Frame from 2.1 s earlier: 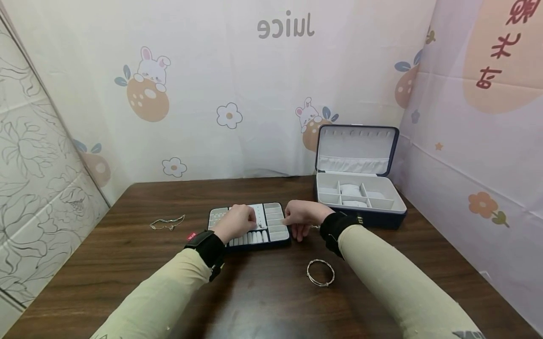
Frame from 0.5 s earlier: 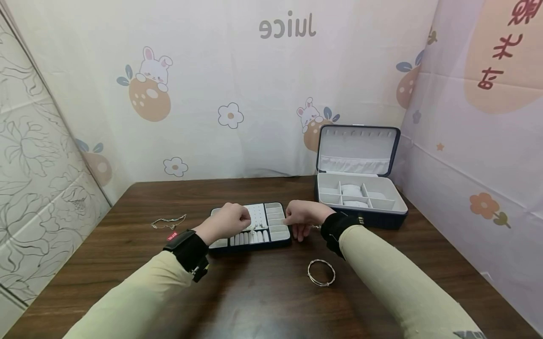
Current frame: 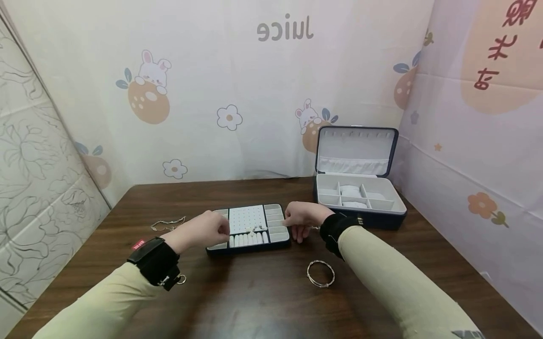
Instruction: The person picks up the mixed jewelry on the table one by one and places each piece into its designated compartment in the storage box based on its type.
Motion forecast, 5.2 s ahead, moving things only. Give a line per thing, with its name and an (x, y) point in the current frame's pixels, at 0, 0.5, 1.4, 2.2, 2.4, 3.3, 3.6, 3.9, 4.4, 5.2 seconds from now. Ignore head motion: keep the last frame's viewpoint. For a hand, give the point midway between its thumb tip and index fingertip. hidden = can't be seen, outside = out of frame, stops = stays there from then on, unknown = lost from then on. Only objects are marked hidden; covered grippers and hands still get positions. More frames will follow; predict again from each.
small gold ring: (181, 279) (181, 279) (182, 279) hidden hidden (210, 248) (220, 241) (223, 240) (226, 239) (232, 238)
left hand: (234, 240) (210, 256) (185, 278) (183, 280) (187, 279) (221, 248) (230, 238) (235, 238) (238, 239) (240, 238)

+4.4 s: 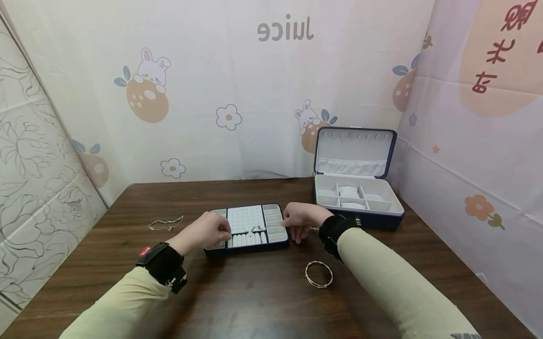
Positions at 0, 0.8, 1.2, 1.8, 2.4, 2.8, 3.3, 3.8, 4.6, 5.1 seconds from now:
left hand: (236, 239) (238, 238) (241, 238) (241, 241) (240, 243) (241, 241) (239, 242) (240, 243) (240, 243) (226, 228)

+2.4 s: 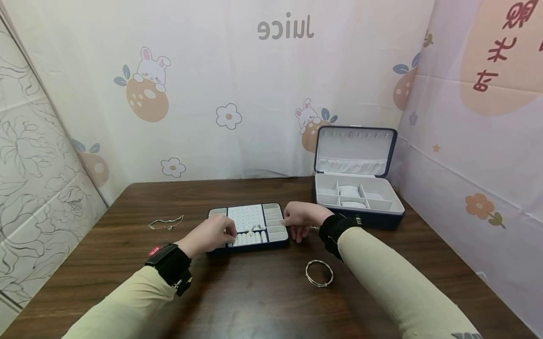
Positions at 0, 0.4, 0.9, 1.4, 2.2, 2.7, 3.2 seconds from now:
left hand: (240, 242) (241, 240) (239, 241) (241, 242) (240, 243) (226, 228) (212, 225)
right hand: (294, 227) (294, 228) (294, 228) (294, 228) (294, 228) (297, 222) (323, 199)

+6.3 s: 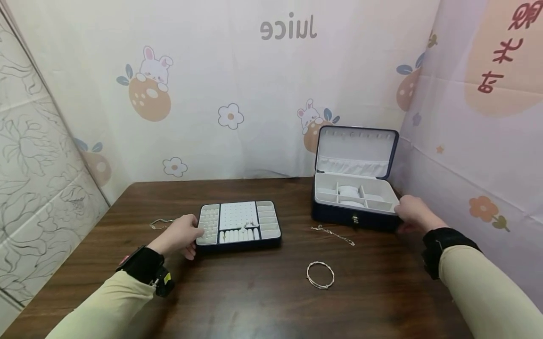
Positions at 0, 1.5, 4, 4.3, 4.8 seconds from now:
navy jewelry tray with white lining: (238, 225) (134, 204) (116, 223) stops
navy jewelry box with hinged lid: hidden (299, 201) (249, 241) stops
left hand: (207, 233) (112, 232) (132, 225) (188, 222) (208, 233)

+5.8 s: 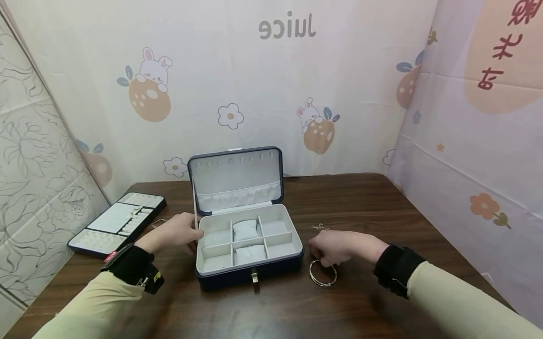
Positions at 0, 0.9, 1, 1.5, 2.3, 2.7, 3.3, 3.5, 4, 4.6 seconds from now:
silver bangle: (323, 272) (320, 233) (317, 227) (301, 215) (283, 212) (274, 219) (274, 224) stops
right hand: (331, 262) (332, 221) (330, 215) (314, 202) (294, 202) (284, 205) (281, 217) (279, 220) (286, 218) (285, 219)

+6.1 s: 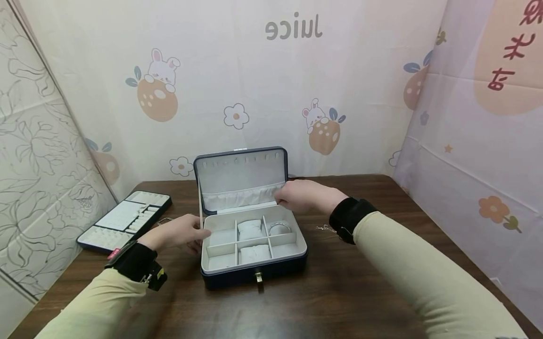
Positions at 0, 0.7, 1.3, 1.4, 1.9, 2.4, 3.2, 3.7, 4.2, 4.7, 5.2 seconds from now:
thin chain bracelet: (327, 229) (327, 229) (327, 229) (327, 229) (338, 233) (335, 230) (316, 214) (310, 201) (292, 199) (272, 201) (265, 202)
left hand: (217, 236) (217, 235) (217, 234) (217, 234) (217, 235) (218, 234) (211, 212) (230, 205) (258, 193) (280, 190) (278, 191)
right hand: (292, 207) (323, 210) (336, 227) (334, 227) (335, 229) (334, 219) (328, 204) (322, 188) (306, 182) (290, 186) (282, 188)

